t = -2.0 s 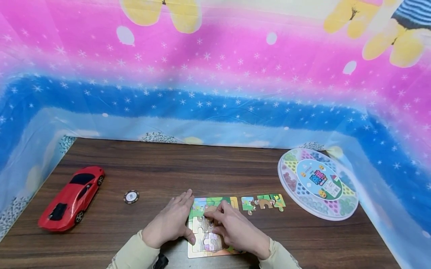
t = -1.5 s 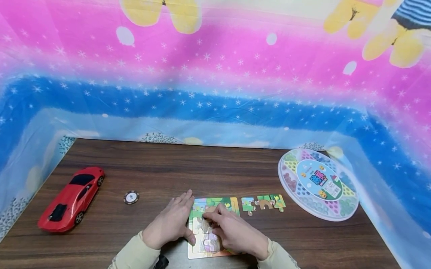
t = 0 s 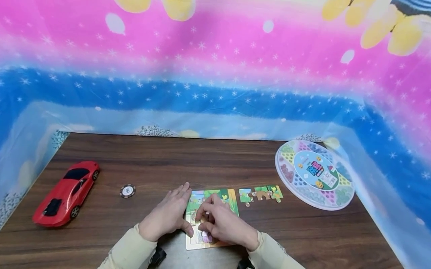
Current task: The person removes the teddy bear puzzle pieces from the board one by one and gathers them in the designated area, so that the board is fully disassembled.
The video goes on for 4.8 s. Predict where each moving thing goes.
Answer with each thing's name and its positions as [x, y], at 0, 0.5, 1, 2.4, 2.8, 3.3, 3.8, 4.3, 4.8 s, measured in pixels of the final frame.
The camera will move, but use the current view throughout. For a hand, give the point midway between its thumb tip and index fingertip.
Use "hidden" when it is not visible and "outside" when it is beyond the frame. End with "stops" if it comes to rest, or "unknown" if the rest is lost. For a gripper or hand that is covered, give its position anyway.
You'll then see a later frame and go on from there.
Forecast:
puzzle piece with bear's arm and grass: [195, 220] [196, 219] [198, 214] [249, 217] stops
right hand: [194, 219] [193, 217] [196, 211] [245, 209] [243, 208] [236, 201] [203, 208] stops

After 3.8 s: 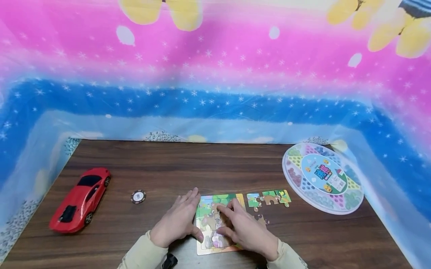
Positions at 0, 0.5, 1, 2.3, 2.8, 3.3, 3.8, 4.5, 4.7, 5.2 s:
brown puzzle piece with bear's chest: [219, 223] [219, 222] [222, 216] [224, 214] [233, 213] [278, 209] [276, 215] [273, 216] [274, 216] hidden
puzzle piece with bear's pink belly: [220, 240] [220, 240] [224, 238] [225, 235] [235, 234] [280, 228] [282, 233] [280, 235] [280, 235] [277, 238]
right hand: [212, 213] [215, 212] [215, 212] [219, 209] [231, 206] [270, 201] [270, 209] [268, 210] [268, 210] [246, 205]

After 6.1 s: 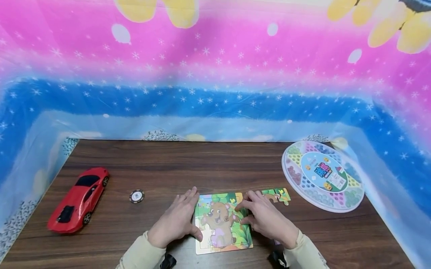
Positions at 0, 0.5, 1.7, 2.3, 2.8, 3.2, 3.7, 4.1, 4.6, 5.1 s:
puzzle piece with bear's paw and leaves: [236, 217] [234, 219] [235, 217] [239, 221] [256, 209] [295, 217] stops
right hand: [233, 213] [233, 213] [231, 209] [234, 220] [249, 204] [288, 207] [287, 206] [287, 206] [272, 220] [271, 227]

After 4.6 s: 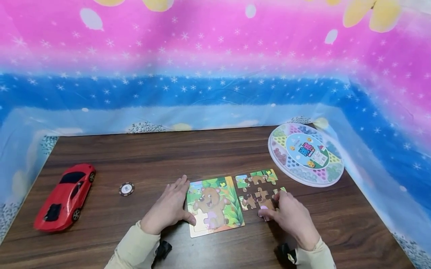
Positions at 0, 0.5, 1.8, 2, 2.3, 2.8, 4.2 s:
puzzle piece with bear's pink belly: [267, 211] [268, 213] [273, 217] stops
green corner puzzle piece with bear's foot: [200, 222] [200, 222] [200, 222] [200, 222] [200, 222] [200, 222] [256, 211]
right hand: [261, 201] [260, 208] [264, 210] [264, 210] [258, 206] [200, 213] [252, 205]

